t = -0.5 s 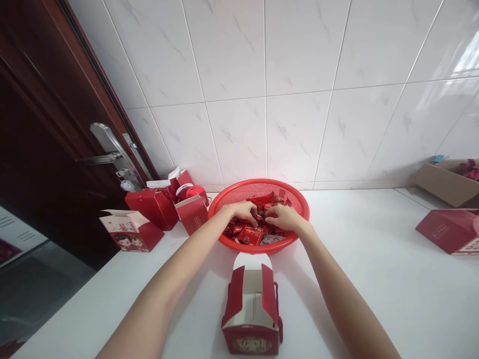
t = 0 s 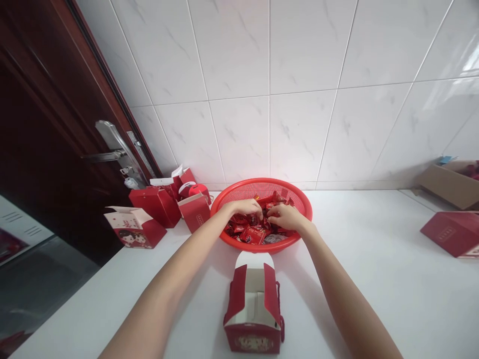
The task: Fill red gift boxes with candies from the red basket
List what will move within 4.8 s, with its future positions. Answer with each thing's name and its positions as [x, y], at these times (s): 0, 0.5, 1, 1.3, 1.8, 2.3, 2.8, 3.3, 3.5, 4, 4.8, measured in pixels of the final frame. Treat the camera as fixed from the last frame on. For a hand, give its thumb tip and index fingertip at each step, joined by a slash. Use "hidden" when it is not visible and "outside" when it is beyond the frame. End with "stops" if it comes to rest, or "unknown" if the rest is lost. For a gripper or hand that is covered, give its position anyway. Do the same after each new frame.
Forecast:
small white and red candy packet: hidden hidden [262, 203] [258, 197] [257, 200] [260, 199] [259, 199] [276, 192] [275, 192] stops
left hand: [260, 216]/[263, 222] [271, 228]/[258, 224] [268, 203]/[247, 208] [258, 195]/[249, 208] [255, 196]/[255, 199] [256, 198]/[257, 196] [263, 204]/[263, 200] [267, 232]/[270, 227] [265, 243]/[268, 234] [265, 238]/[260, 234] [252, 226]/[257, 224]
right hand: [269, 219]/[265, 220] [268, 219]/[266, 221] [265, 218]/[263, 205] [258, 202]/[259, 201] [259, 194]/[265, 201] [258, 198]/[262, 198] [258, 200]/[258, 200] [272, 190]/[274, 191] [272, 192]/[273, 192] [271, 192]/[277, 196] [270, 194]/[275, 198]

